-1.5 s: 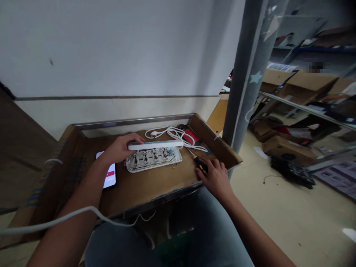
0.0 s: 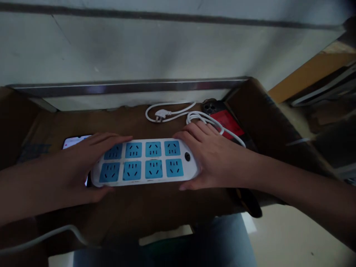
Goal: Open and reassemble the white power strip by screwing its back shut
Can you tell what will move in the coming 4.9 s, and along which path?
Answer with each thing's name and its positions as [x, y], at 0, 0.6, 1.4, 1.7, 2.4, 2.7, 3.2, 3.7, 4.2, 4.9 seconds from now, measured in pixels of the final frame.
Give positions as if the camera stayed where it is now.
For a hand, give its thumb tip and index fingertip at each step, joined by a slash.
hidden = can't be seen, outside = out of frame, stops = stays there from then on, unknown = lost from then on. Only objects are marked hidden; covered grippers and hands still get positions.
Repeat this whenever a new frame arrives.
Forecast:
white power strip front cover with blue sockets: [145, 161] [146, 162] [146, 160] [148, 161] [151, 137] [150, 127] hidden hidden hidden hidden
left hand: [109, 178]/[129, 139] [112, 179]/[134, 144] [121, 175]/[136, 143] [127, 180]/[139, 146] [129, 149]/[124, 140] [126, 133]/[119, 135] [122, 126]/[118, 135] [124, 124]/[120, 135] [126, 125]/[120, 135] [127, 126]/[124, 125]
right hand: [180, 188]/[172, 140] [178, 190]/[174, 142] [175, 195]/[173, 139] [176, 196]/[171, 141] [185, 149]/[178, 137] [183, 140]/[178, 128] [190, 121]/[178, 118] [191, 122]/[175, 121] [196, 116]/[183, 117] [195, 138]/[188, 139]

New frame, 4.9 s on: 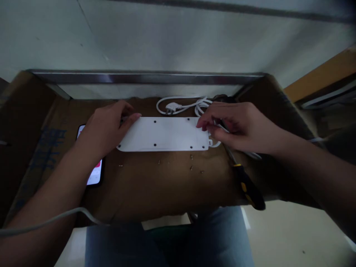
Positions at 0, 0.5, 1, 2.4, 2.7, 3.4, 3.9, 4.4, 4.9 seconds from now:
left hand: [139, 115]/[134, 114] [123, 116]/[131, 122] [112, 120]/[129, 123] [134, 183]/[136, 166] [138, 185]/[134, 166] [194, 184]/[184, 157] [204, 177]/[202, 158] [203, 176]/[204, 167] [197, 171]/[198, 168]
right hand: [209, 130]/[201, 131] [202, 140]/[195, 116] [187, 154]/[179, 120] [197, 155]/[185, 119] [196, 144]/[185, 113] [198, 133]/[189, 119] [201, 122]/[194, 117] [240, 152]/[236, 154] [242, 179]/[230, 180]

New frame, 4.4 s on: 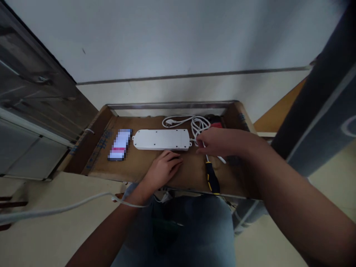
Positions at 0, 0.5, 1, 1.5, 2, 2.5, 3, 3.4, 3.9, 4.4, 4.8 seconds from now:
black and yellow screwdriver: [210, 171] [210, 173] [211, 118] [187, 116] [187, 116] [191, 114] [192, 114] [193, 115] [200, 111] [208, 104] [207, 105]
small metal screw: hidden hidden hidden hidden hidden hidden hidden hidden [167, 126] [169, 113] [169, 111]
left hand: [180, 165]/[185, 161] [180, 163]/[183, 163] [169, 160]/[174, 157] [172, 159]/[174, 158] [172, 159]/[172, 159] [168, 162]/[169, 160] [168, 159]/[169, 157] [166, 150]/[168, 151] [164, 122]/[164, 123] [165, 109]/[166, 111] [165, 107]/[165, 109]
right hand: [202, 150]/[203, 152] [213, 175]/[206, 175] [189, 123]/[202, 123] [184, 100]/[187, 110] [188, 97]/[188, 109] [191, 96]/[191, 107] [195, 93]/[191, 105] [195, 96]/[194, 106] [211, 95]/[208, 104] [224, 91]/[220, 100] [221, 94]/[216, 102]

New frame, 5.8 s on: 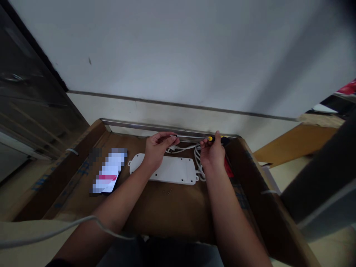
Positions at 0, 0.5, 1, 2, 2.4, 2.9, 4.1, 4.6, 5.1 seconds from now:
black and yellow screwdriver: [208, 139] [211, 138] [232, 140] [231, 140] [225, 141] [226, 143] [218, 155] [224, 158] [224, 155]
small metal screw: [177, 136] [180, 136] [185, 145] [196, 177] [193, 180] [193, 181] hidden hidden hidden
left hand: [176, 137]/[173, 135] [182, 143]/[179, 134] [186, 168]/[185, 158] [187, 180]/[188, 161] [187, 180]/[187, 160] [187, 179]/[187, 159] [208, 179]/[201, 178] [211, 183]/[203, 174] [212, 182]/[205, 173]
right hand: [219, 128]/[212, 137] [225, 128]/[217, 137] [252, 130]/[240, 139] [235, 124]/[235, 135] [227, 124]/[228, 136] [216, 140]/[219, 142] [228, 160]/[219, 139] [219, 172]/[219, 146] [228, 163]/[225, 134]

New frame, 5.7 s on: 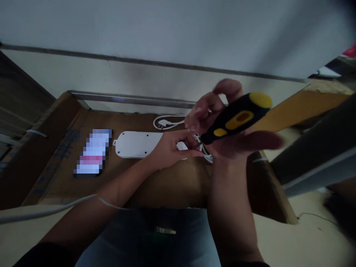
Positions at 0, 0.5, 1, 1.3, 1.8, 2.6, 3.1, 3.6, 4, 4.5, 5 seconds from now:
black and yellow screwdriver: [224, 125] [225, 119] [229, 127] [228, 125] [223, 129] [223, 127] [227, 126] [220, 129] [213, 118] [245, 109] [235, 104]
left hand: [207, 158]/[195, 151] [202, 152]/[194, 147] [201, 154]/[195, 149] [202, 158]/[198, 147] [200, 152]/[196, 153] [181, 162]/[185, 136] [181, 161]/[184, 136] stops
right hand: [247, 145]/[218, 96] [260, 112]/[219, 85] [280, 131]/[228, 90] [223, 131]/[240, 103] [235, 132]/[237, 106] [265, 82]/[228, 99] [263, 98]/[237, 103] [236, 124]/[217, 120] [221, 93]/[206, 106] [312, 74]/[272, 85] [284, 80]/[250, 86]

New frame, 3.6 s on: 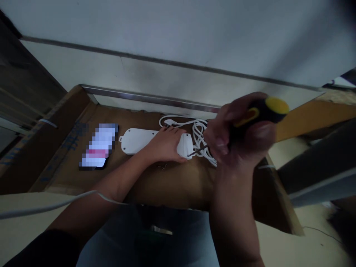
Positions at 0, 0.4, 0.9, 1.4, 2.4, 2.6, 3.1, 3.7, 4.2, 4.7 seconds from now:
black and yellow screwdriver: [238, 129] [229, 118] [258, 112] [249, 107] [222, 96] [214, 92] [226, 97] [217, 96] [220, 99] [224, 96]
right hand: [260, 124]/[234, 120] [243, 92]/[222, 105] [336, 80]/[290, 89] [306, 84]/[266, 89] [234, 74]/[246, 60] [232, 72]/[242, 59] [228, 76]/[257, 60] [248, 68]/[240, 63] [234, 70]/[250, 69] [244, 70]/[250, 63]

